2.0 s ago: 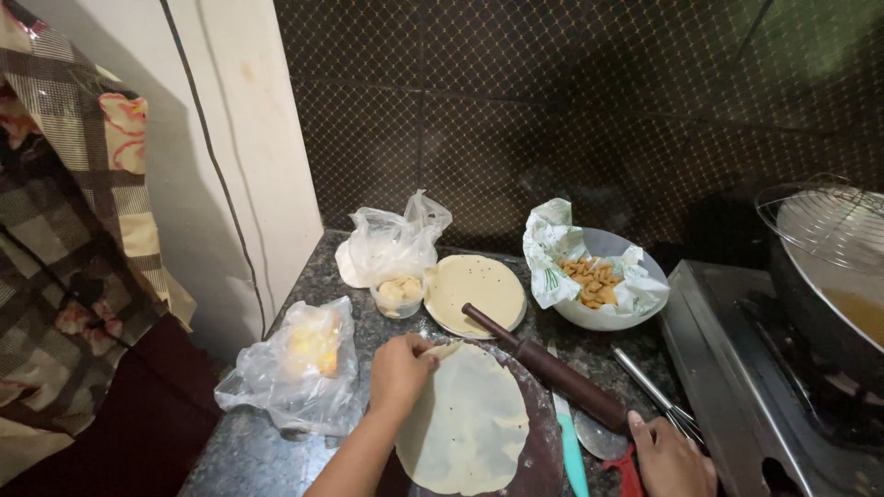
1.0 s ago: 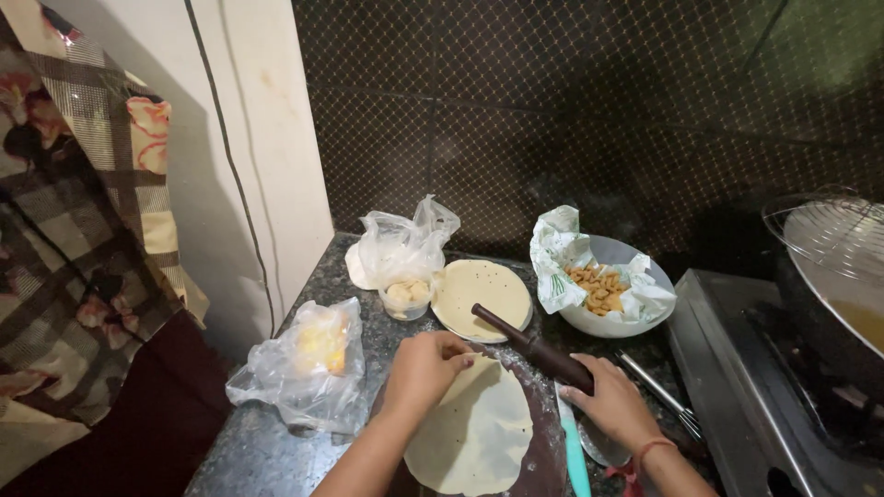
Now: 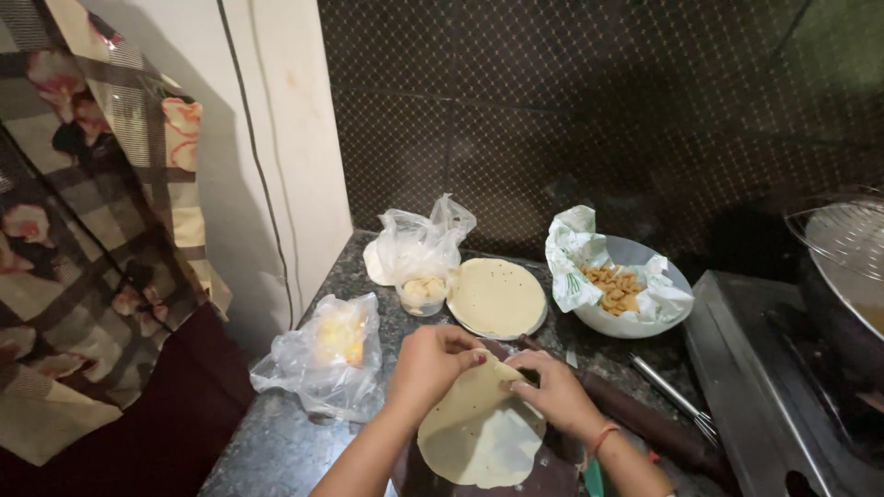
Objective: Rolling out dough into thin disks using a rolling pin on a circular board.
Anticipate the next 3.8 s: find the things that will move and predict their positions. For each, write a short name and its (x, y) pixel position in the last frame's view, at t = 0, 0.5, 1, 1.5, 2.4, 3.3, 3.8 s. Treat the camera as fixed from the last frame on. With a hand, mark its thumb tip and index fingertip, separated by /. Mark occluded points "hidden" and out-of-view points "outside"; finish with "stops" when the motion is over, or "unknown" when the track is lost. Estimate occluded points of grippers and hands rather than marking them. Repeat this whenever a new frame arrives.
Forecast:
thin rolled dough disk: (482, 421) (477, 421) (492, 361) (418, 339) (552, 344) (537, 283) (524, 287)
left hand: (480, 358)/(476, 349) (448, 389)/(448, 373) (433, 311)/(440, 305) (483, 293)/(481, 282) (510, 302)/(495, 272) (459, 327)/(430, 293) (458, 323)/(429, 289)
right hand: (512, 390)/(506, 373) (513, 375)/(500, 382) (524, 323)/(507, 324) (482, 344)/(464, 327) (496, 340)/(488, 294) (510, 287)/(508, 255) (506, 293)/(508, 255)

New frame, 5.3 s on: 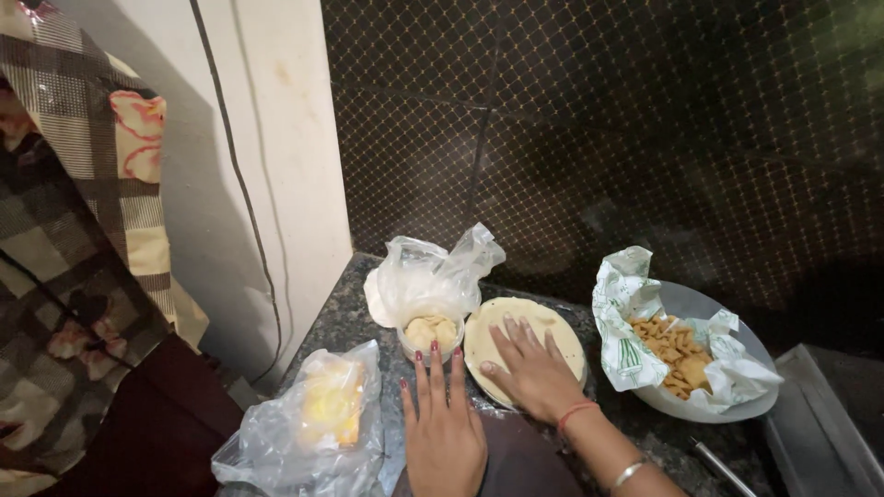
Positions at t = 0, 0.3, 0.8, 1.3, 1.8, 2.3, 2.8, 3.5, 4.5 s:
left hand: (469, 403)/(449, 349) (470, 405)/(451, 349) (470, 400)/(455, 343) (469, 404)/(454, 343) (468, 404)/(454, 346) (490, 418)/(481, 386) (493, 427)/(485, 413) (489, 424)/(478, 411) (487, 419)/(477, 405)
right hand: (486, 368)/(499, 327) (505, 358)/(519, 317) (510, 370)/(527, 329) (505, 418)/(510, 383) (542, 409)/(536, 385) (506, 455)/(516, 398) (502, 471)/(507, 414) stops

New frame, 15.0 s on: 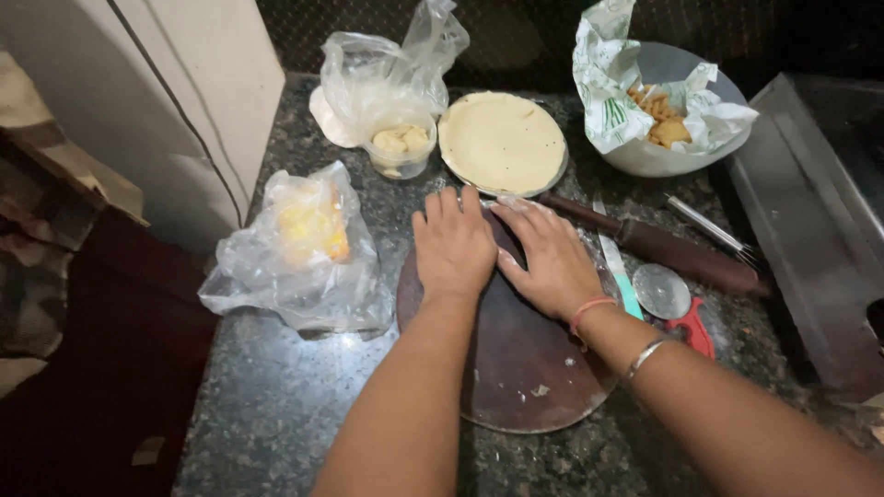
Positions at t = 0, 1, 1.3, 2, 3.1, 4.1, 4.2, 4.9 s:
pile of fried snack pieces: (659, 116) (647, 115) (645, 104) (637, 120) (640, 120) (655, 112) (655, 112) (644, 114)
left hand: (478, 216)/(469, 199) (626, 135)/(617, 129) (616, 135)/(612, 130) (629, 135)/(617, 129) (633, 134)/(618, 126) (627, 135)/(618, 129) (625, 137)/(618, 129) (617, 143)/(618, 124)
right hand: (498, 255)/(498, 205) (646, 149)/(641, 130) (625, 144)/(622, 126) (634, 120)/(640, 111) (644, 121)/(639, 117) (684, 128)/(677, 124) (684, 118)/(677, 110) (645, 161)/(646, 150)

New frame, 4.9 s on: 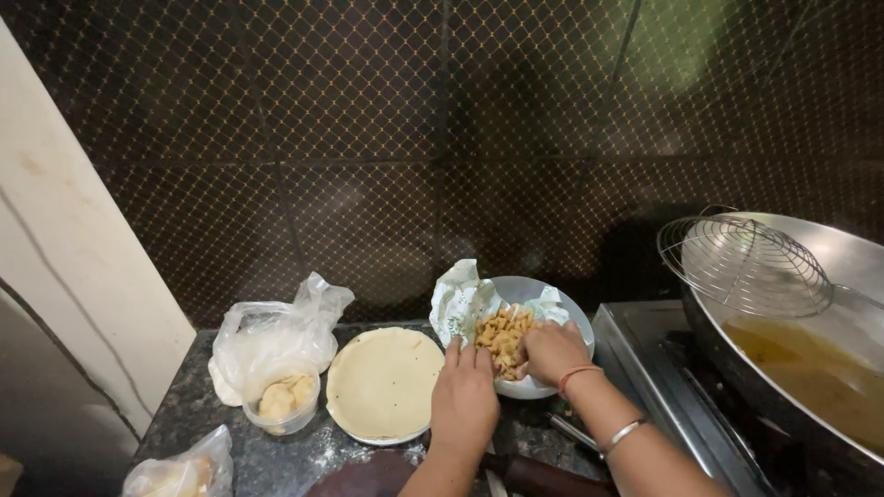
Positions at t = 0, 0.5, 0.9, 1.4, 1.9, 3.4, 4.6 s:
right hand: (523, 377)/(524, 363) (521, 348)/(522, 340) (505, 375)/(518, 366) (513, 339)/(519, 351) (513, 340)/(518, 318) (498, 353)/(487, 339) (517, 338)/(510, 336)

